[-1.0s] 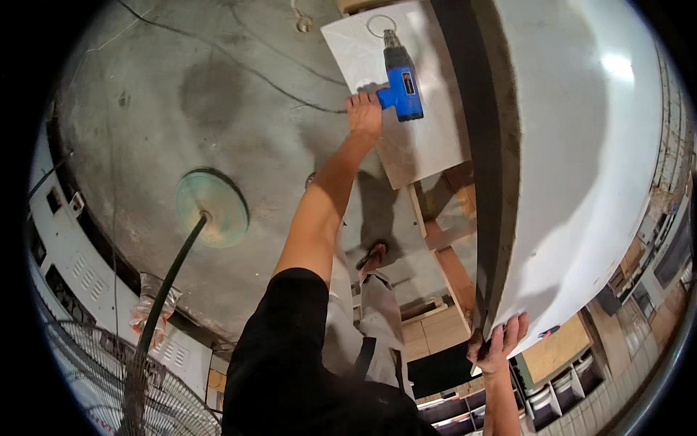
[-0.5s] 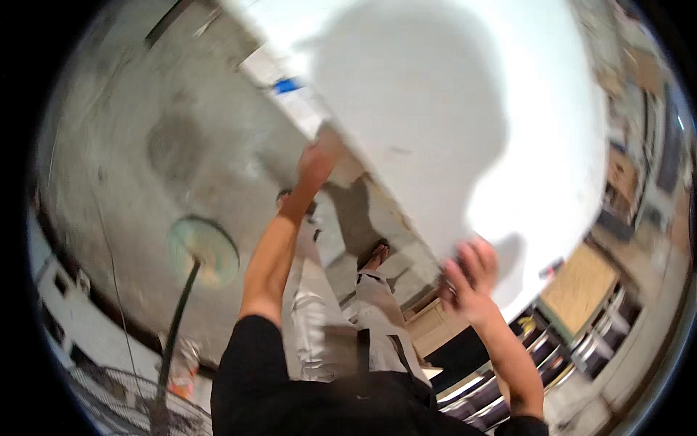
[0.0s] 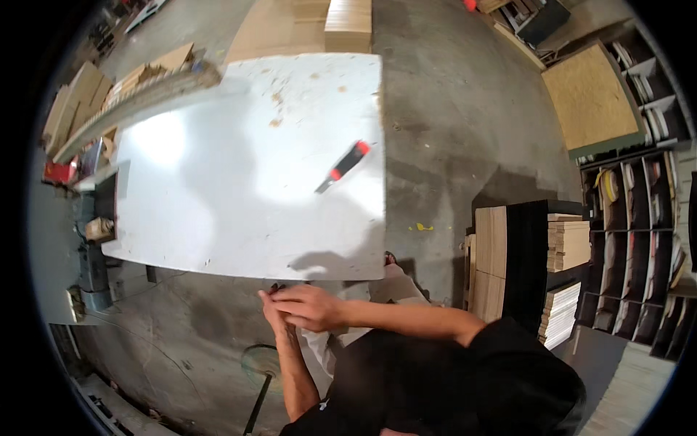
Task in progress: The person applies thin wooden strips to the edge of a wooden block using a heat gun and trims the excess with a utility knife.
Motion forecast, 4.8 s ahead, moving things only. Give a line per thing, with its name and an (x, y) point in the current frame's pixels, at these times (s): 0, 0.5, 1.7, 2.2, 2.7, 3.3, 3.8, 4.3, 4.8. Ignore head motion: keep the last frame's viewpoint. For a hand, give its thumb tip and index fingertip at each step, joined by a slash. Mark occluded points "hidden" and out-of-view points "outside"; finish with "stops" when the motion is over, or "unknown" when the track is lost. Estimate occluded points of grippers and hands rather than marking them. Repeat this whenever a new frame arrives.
left hand: (266, 291)/(274, 282) (272, 269)/(277, 272) (324, 117)/(304, 139) (338, 127)/(320, 147) (339, 128)/(326, 143) (269, 114)/(261, 141) (226, 119)/(235, 141) (223, 115)/(232, 131) (231, 116)/(240, 129)
right hand: (296, 316)/(280, 302) (498, 199)/(495, 190) unknown

